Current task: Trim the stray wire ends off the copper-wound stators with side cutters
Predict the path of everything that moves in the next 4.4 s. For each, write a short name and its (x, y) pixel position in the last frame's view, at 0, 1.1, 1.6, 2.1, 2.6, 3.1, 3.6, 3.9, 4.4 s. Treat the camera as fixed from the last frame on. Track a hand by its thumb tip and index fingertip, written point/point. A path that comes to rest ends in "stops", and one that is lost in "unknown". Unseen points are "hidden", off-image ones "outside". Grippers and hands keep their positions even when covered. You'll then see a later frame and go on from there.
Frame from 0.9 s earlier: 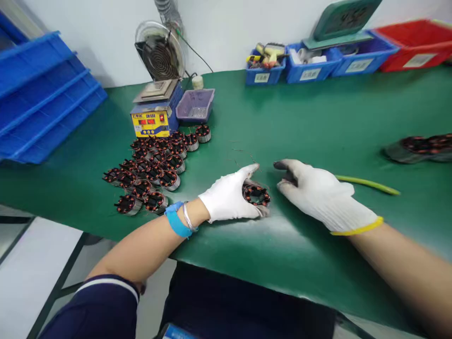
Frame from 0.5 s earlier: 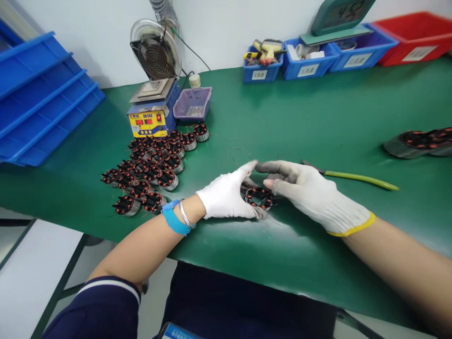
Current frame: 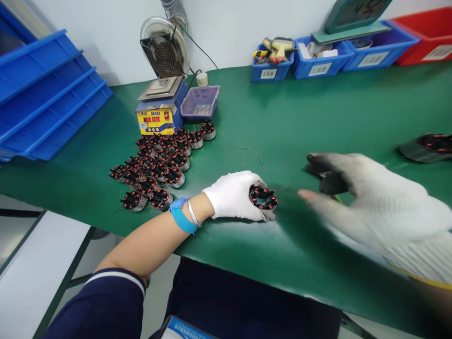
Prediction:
copper-wound stator: (263, 199) (267, 206) (269, 209) (271, 208) (272, 204) (274, 208) (289, 211) (284, 195) (277, 208)
left hand: (269, 216)/(264, 191) (275, 211)/(272, 200) (276, 209)/(274, 202) (277, 209)/(274, 204) (277, 209)/(273, 199) (279, 187)/(269, 196) (284, 198)/(260, 202) (292, 200)/(281, 184) (290, 221)/(288, 192)

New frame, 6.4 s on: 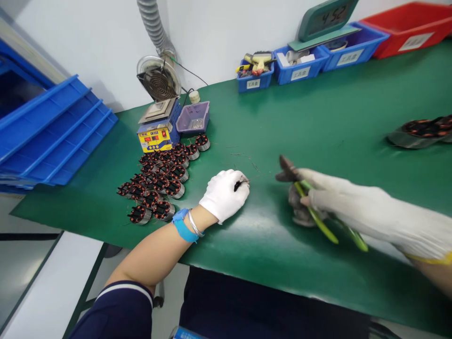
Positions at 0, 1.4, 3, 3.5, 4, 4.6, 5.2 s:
green-handled side cutters: (308, 193) (281, 199) (281, 200) (281, 200) (309, 195) (313, 175) (313, 175)
copper-wound stator: (203, 142) (203, 142) (203, 142) (203, 142) (226, 166) (251, 197) (251, 198)
left hand: (242, 183)/(245, 184) (250, 181)/(245, 172) (235, 173)/(225, 161) (209, 160)/(198, 146) (229, 171)/(227, 167) (258, 207)/(249, 170) (259, 208)/(244, 170)
right hand: (291, 198)/(272, 181) (276, 209)/(269, 196) unknown

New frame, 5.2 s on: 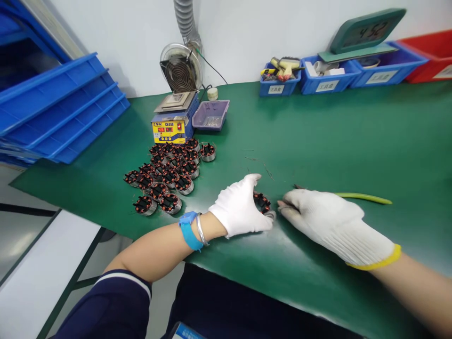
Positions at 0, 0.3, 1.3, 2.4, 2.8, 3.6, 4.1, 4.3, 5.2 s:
copper-wound stator: (261, 205) (266, 210) (267, 212) (272, 222) (272, 222) (274, 210) (275, 213) (288, 196) (283, 216)
left hand: (271, 216)/(258, 175) (266, 226)/(263, 173) (265, 226)/(266, 200) (276, 222)/(275, 215) (275, 221)/(274, 216) (275, 225)/(275, 208) (280, 194)/(271, 202) (290, 224)/(284, 198) (297, 233)/(281, 201)
right hand: (282, 201)/(289, 210) (282, 204)/(269, 186) (273, 224)/(272, 198) (285, 220)/(302, 227) (290, 217)/(309, 229) (271, 223)/(287, 227) (287, 212)/(300, 227) (291, 211)/(298, 223) (292, 219)/(310, 235)

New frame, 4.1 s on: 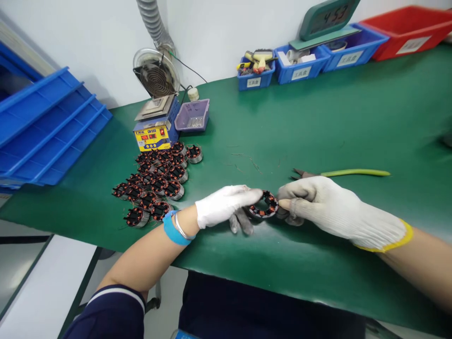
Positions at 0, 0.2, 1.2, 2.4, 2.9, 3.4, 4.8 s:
green-handled side cutters: (327, 174) (327, 174) (327, 174) (327, 174) (306, 170) (277, 211) (281, 200)
copper-wound stator: (263, 206) (270, 188) (268, 209) (236, 188) (237, 185) (241, 182) (311, 146)
copper-wound stator: (194, 153) (194, 153) (194, 153) (194, 153) (194, 153) (194, 153) (209, 169)
left hand: (265, 187)/(259, 195) (276, 216)/(268, 190) (284, 224)/(266, 194) (240, 189)/(239, 184) (238, 182)/(239, 185) (242, 180)/(243, 182) (212, 166)/(212, 162)
right hand: (274, 204)/(290, 216) (275, 203)/(286, 213) (276, 211)/(297, 223) unknown

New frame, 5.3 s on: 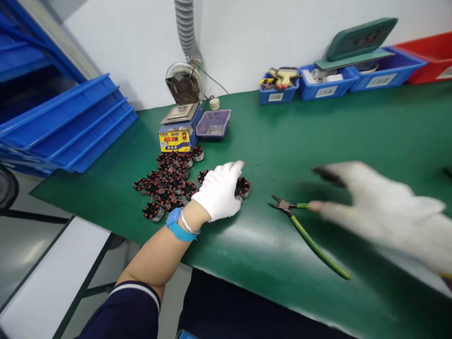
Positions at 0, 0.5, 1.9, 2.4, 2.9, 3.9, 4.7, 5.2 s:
copper-wound stator: (241, 187) (250, 180) (270, 208) (268, 208) (269, 209) (273, 210) (273, 215) (270, 215)
left hand: (238, 196)/(242, 162) (247, 191)/(248, 166) (279, 223)/(264, 201) (281, 221)/(261, 200) (280, 221)/(269, 185) (271, 225)/(274, 177) (268, 229)/(278, 183) (279, 224)/(282, 202)
right hand: (315, 191)/(323, 168) (305, 201)/(310, 191) (291, 224)/(300, 237) (292, 207)/(294, 211) (288, 209)/(289, 217) (288, 195)/(280, 182) (284, 232)/(283, 199) (289, 217)/(289, 225)

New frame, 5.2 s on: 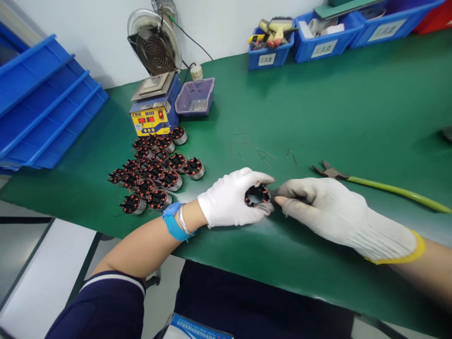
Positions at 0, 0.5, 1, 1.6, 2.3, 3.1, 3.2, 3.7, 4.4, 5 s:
copper-wound stator: (258, 197) (264, 204) (265, 203) (266, 203) (266, 202) (262, 204) (262, 205) (266, 205) (261, 197) (271, 189)
left hand: (267, 205)/(271, 182) (270, 206)/(268, 197) (268, 204)/(267, 198) (269, 204)/(268, 197) (268, 205)/(267, 193) (266, 206)/(268, 198) (266, 206)/(268, 200) (268, 204)/(267, 201) (261, 176)/(253, 153) (276, 209)/(269, 171)
right hand: (277, 197)/(277, 204) (279, 196)/(296, 210) unknown

